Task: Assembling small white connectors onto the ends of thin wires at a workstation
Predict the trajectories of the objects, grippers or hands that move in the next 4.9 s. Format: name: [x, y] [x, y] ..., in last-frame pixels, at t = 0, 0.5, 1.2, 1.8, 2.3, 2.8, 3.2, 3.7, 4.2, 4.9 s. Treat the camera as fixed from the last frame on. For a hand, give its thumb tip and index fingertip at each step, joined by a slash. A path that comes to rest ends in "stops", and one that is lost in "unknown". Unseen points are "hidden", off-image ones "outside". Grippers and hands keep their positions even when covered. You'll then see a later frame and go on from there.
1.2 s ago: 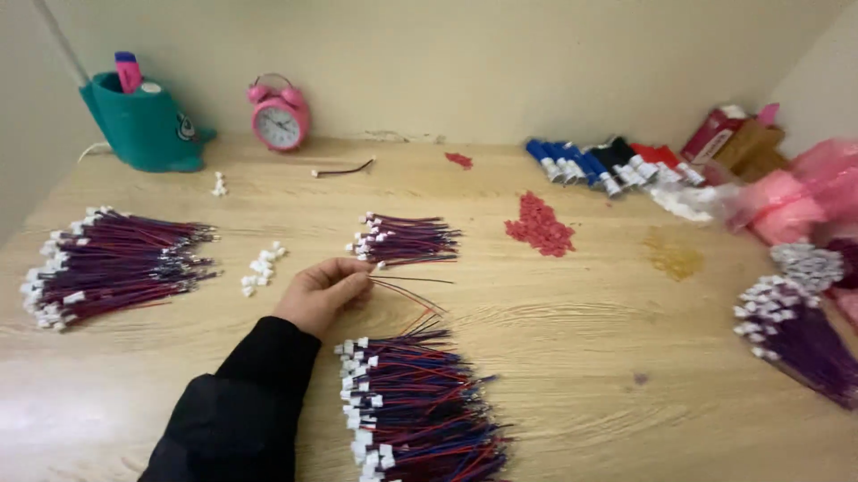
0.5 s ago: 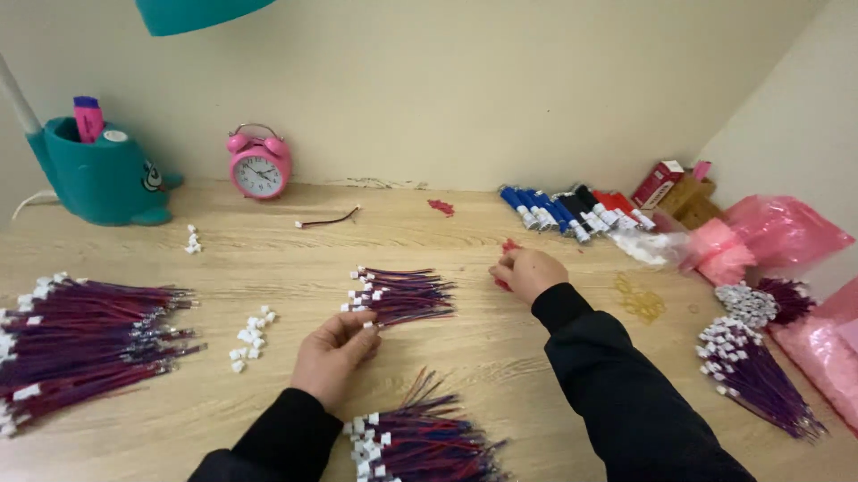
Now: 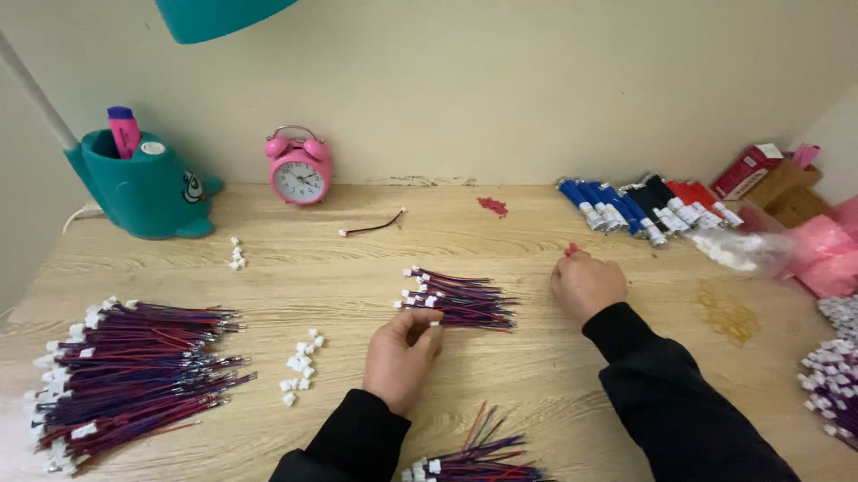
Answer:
thin red and dark wire pair with white connector: [466, 321] [462, 325] [440, 305] [453, 329] [449, 330] [454, 336] [459, 341] [461, 340] [457, 339] [462, 347]
left hand: [439, 330]/[442, 320] [433, 333]/[431, 320] [405, 324]/[398, 312] [426, 332]/[426, 325] [425, 334]/[423, 325] [428, 337]/[417, 317] [432, 337]/[420, 317] [435, 338]/[424, 316] [431, 337]/[421, 312] [442, 349]/[431, 315]
right hand: [561, 270]/[566, 279] [529, 271]/[524, 263] [487, 305]/[482, 297] [463, 347]/[455, 326] [447, 343]/[444, 333] [448, 346]/[441, 335] [451, 348]/[443, 342] [450, 352]/[446, 340] [446, 350]/[437, 340] [456, 357]/[449, 350]

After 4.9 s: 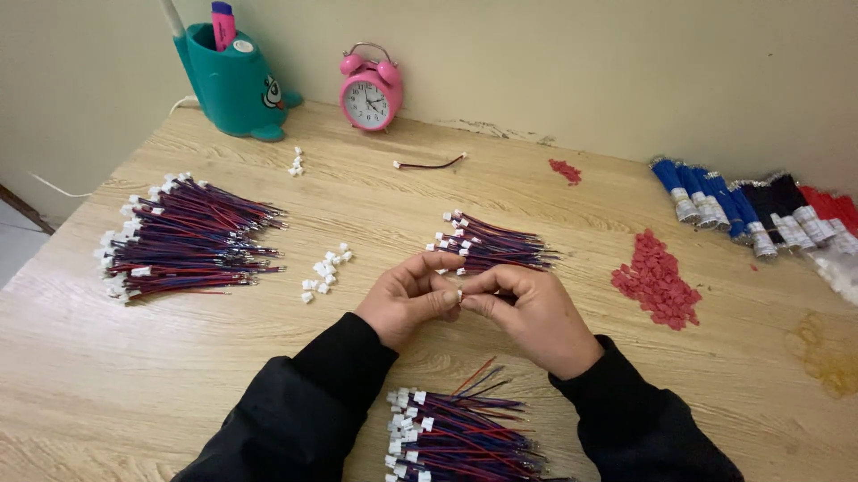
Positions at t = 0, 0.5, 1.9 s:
left hand: [459, 294]/[458, 259] [465, 302]/[466, 261] [454, 274]/[451, 246]

